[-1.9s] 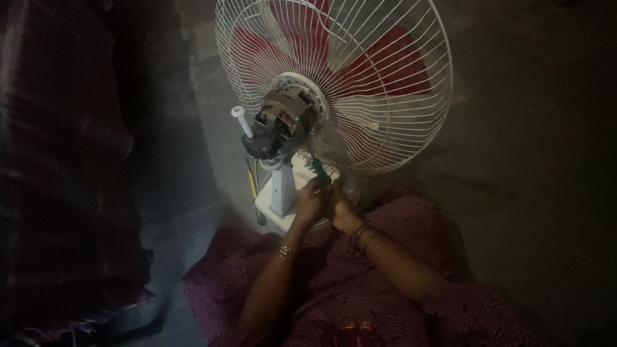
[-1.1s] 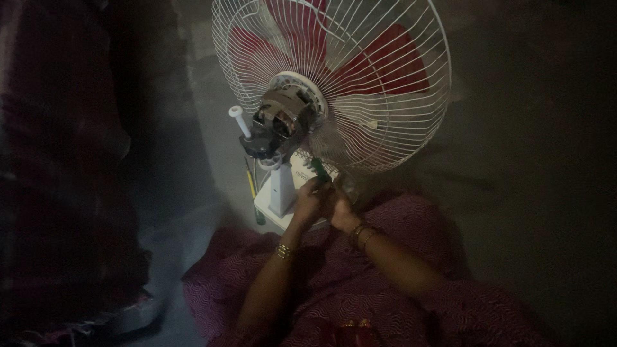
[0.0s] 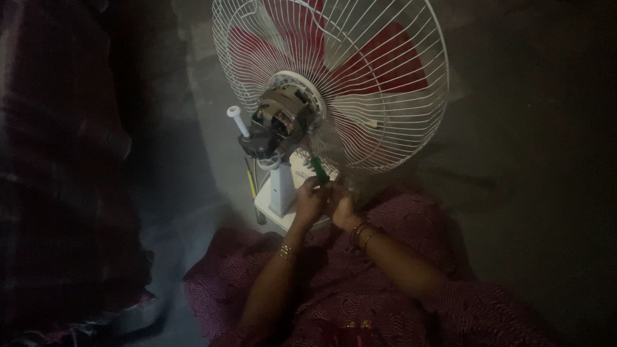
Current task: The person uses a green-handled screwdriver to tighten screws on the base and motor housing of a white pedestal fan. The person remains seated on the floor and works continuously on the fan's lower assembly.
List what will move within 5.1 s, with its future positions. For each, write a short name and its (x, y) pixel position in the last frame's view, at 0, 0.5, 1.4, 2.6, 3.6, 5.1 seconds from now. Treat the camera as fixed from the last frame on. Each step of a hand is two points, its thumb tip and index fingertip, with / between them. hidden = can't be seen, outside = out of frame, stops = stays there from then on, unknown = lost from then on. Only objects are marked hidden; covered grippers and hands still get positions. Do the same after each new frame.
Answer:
right hand: (337, 184)/(325, 186) (336, 181)/(316, 181) (335, 182)/(320, 183) (397, 186)/(417, 184) (388, 193)/(407, 190) (325, 182)/(323, 173)

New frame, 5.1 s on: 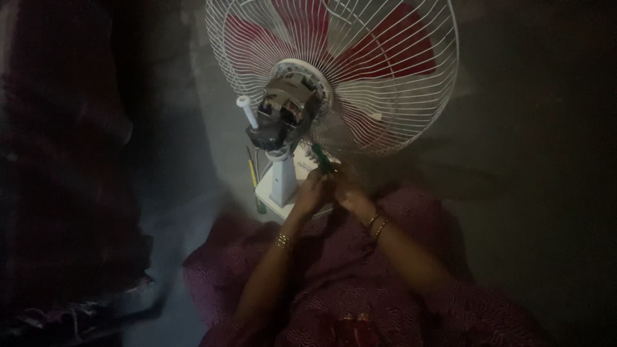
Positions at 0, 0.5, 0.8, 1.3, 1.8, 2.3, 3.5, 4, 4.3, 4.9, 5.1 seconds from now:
green-handled screwdriver: (321, 157) (331, 166) (349, 176) (310, 33) (302, 18) (305, 25) (299, 44) stops
left hand: (324, 177)/(328, 172) (324, 174)/(323, 167) (332, 182)/(338, 172) (321, 181)/(328, 174) (320, 155)/(318, 150) (308, 77)/(311, 52) (306, 75)/(282, 57) (302, 74)/(290, 63) (304, 75)/(295, 56) (303, 78)/(290, 70) (298, 74)/(293, 63)
right hand: (327, 174)/(326, 166) (352, 173)/(352, 169) (350, 173)/(354, 160) outside (297, 13)/outside (296, 24)/(297, 8) (290, 33)/(286, 26) (288, 38)/(283, 19) (285, 41)/(279, 14) (291, 39)/(286, 15) (282, 41)/(292, 13)

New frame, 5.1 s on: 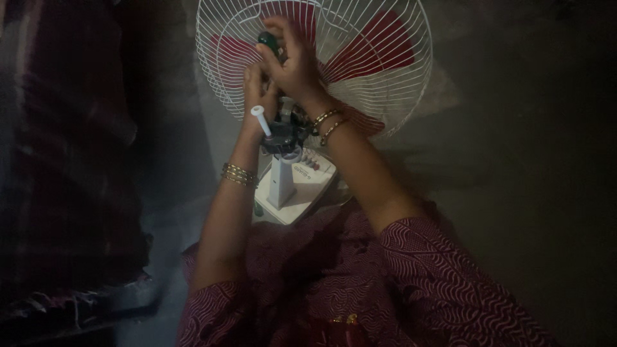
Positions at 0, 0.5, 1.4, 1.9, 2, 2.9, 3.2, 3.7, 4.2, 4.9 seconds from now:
right hand: (258, 47)/(266, 21) (254, 47)/(265, 19) (258, 51)/(270, 38) (263, 54)/(271, 43) (262, 53)/(274, 41) (261, 57)/(270, 46) (265, 54)/(270, 35) (266, 53)/(269, 50) (268, 50)/(277, 39) (269, 54)/(272, 27)

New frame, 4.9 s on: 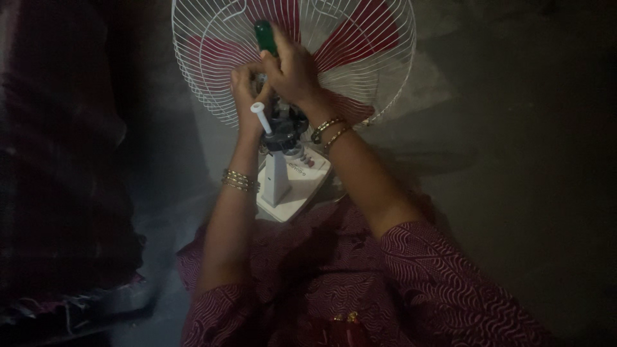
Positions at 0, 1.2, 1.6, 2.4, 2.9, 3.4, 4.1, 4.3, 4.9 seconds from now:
right hand: (262, 51)/(264, 23) (254, 55)/(266, 50) (258, 52)/(266, 52) (259, 49)/(268, 49) (262, 50)/(269, 47) (262, 49)/(267, 56) (257, 52)/(271, 51) (259, 50)/(272, 47) (261, 52)/(269, 44)

